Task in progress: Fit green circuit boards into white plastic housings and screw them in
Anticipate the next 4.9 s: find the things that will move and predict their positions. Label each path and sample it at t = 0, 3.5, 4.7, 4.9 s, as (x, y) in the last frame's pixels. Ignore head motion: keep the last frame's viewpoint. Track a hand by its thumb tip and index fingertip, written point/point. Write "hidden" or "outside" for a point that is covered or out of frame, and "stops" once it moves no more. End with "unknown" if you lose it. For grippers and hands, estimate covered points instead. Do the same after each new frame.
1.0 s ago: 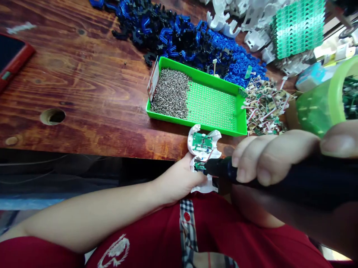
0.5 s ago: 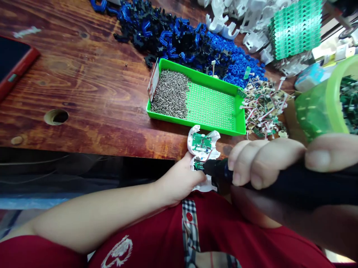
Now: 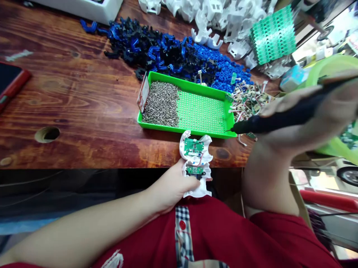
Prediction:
black electric screwdriver: (291, 115) (320, 111) stops
left hand: (203, 188)/(208, 160) (193, 189)/(199, 170) (198, 194)/(204, 165) (200, 193)/(206, 167)

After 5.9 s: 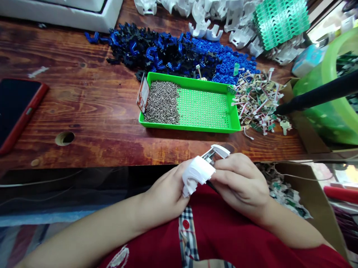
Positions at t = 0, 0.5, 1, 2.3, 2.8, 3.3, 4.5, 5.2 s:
white plastic housing: hidden hidden hidden hidden hidden outside (199, 123) (185, 155)
green rectangular circuit board: hidden hidden hidden hidden hidden hidden outside (217, 112)
left hand: (190, 189)/(203, 164) (192, 185)/(198, 160) (187, 188)/(199, 155) (203, 27)/(201, 20) (201, 30)/(198, 28) outside/(199, 2) (186, 159)/(182, 164) (190, 174)/(187, 179)
right hand: (213, 179)/(206, 178) (223, 169)/(231, 149) (205, 185)/(208, 162) (318, 106)/(325, 102) unknown

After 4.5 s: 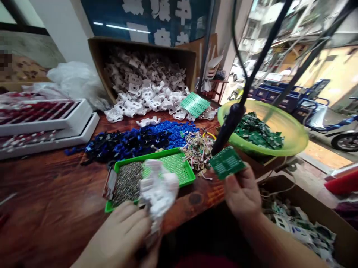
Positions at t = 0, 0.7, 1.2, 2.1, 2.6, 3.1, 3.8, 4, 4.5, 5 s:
white plastic housing: (157, 195) (156, 230) (156, 233) (146, 242) (125, 256) (127, 258) (141, 254) (147, 253) (152, 251) (150, 260)
green rectangular circuit board: (227, 162) (167, 181) (167, 180) (152, 218) (175, 213) (173, 214) (160, 228) (153, 229) (156, 229) (148, 241)
left hand: (151, 236)/(148, 244) (164, 252)/(161, 261) (154, 235)/(147, 206) (152, 237)/(145, 215) (129, 252)/(132, 219) (130, 251)/(132, 223) (144, 254)/(142, 222) (154, 256)/(149, 222) (156, 257)/(152, 225) (143, 254)/(140, 230)
right hand: (226, 173)/(230, 164) (170, 195)/(172, 187) (167, 195)/(171, 186) (159, 232)/(156, 229) (186, 215)/(184, 217) (178, 224)/(182, 216) (174, 243)/(164, 238) (166, 244)/(159, 240) (166, 240)/(164, 236) (166, 241)/(162, 209)

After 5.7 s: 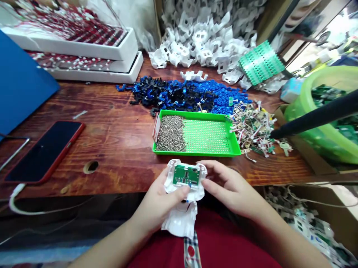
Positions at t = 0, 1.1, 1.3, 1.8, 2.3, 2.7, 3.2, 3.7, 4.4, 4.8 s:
white plastic housing: (185, 196) (184, 187) (186, 184) (187, 182) (189, 181) (190, 181) (188, 180) (201, 192) (203, 185) (206, 184)
green rectangular circuit board: (186, 176) (181, 166) (182, 164) (185, 164) (187, 163) (188, 164) (185, 163) (200, 174) (203, 168) (204, 168)
small blue plastic button: hidden (208, 142) (201, 186) (191, 189) (191, 189) (193, 190) (189, 187) (198, 198) (201, 190) (204, 189)
small green circuit board with wire: hidden hidden hidden hidden hidden hidden hidden hidden (252, 153) (250, 170)
left hand: (193, 187)/(186, 167) (183, 188)/(183, 168) (190, 201)/(185, 168) (197, 198)/(189, 167) (197, 195)/(190, 170) (197, 197)/(190, 167) (198, 195)/(191, 169) (208, 203)/(203, 180) (211, 216)/(181, 173) (216, 220)/(183, 167)
right hand: (206, 184)/(198, 167) (208, 149)/(205, 136) (201, 198)/(197, 186) (195, 198)/(192, 184) (200, 200)/(193, 192) (199, 198)/(196, 192) (201, 202)/(194, 192) (266, 162)/(266, 159) (252, 162)/(250, 154) (259, 176)/(262, 168)

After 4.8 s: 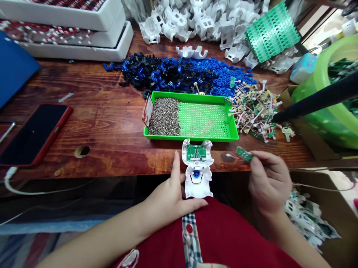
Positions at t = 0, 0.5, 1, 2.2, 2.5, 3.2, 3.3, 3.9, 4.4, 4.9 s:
small green circuit board with wire: (243, 154) (213, 154) (203, 154) (233, 134) (236, 131) (209, 132) (196, 136) (189, 145) (195, 146) (196, 153)
small black plastic bracket: hidden hidden hidden (111, 78) (143, 126) (188, 161) (193, 162) (186, 157) (191, 158) (191, 162)
left hand: (205, 202)/(175, 152) (179, 181)/(181, 146) (192, 164)/(200, 150) (119, 86)/(114, 82) (151, 131)/(155, 129) (183, 175)/(190, 175) (183, 174)/(191, 170) (183, 156)/(179, 146) (189, 161)/(186, 150) (191, 163)/(189, 154)
right hand: (253, 160)/(256, 152) (223, 157)/(226, 145) (210, 164)/(220, 141) (231, 146)/(241, 134) (231, 145)/(241, 129) (208, 148)/(214, 129) (203, 151)/(203, 133) (196, 159)/(193, 141) (204, 158)/(200, 143) (206, 165)/(201, 155)

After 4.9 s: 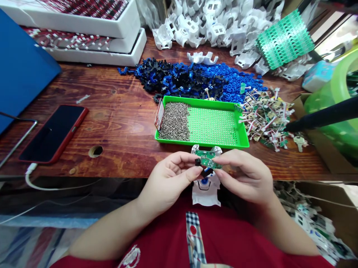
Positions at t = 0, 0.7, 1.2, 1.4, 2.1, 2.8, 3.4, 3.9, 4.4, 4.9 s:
small green circuit board with wire: (208, 160) (200, 161) (199, 160) (199, 160) (203, 168) (198, 160) (197, 157) (217, 153) (208, 178) (205, 188)
small black plastic bracket: (204, 169) (197, 165) (197, 163) (197, 163) (197, 170) (197, 168) (198, 166) (219, 159) (209, 185) (208, 197)
left hand: (204, 170)/(202, 160) (196, 167)/(198, 159) (195, 167)/(197, 158) (195, 170)/(199, 158) (193, 180)/(200, 162) (195, 166)/(194, 158) (194, 160)/(192, 155) (186, 208)/(186, 203) unknown
right hand: (218, 172)/(214, 162) (212, 172)/(204, 160) (210, 173)/(204, 159) (211, 174)/(205, 160) (211, 180)/(210, 166) (209, 174)/(204, 158) (201, 176)/(202, 155) (221, 169)/(225, 150) (216, 194)/(212, 173) (217, 210)/(209, 187)

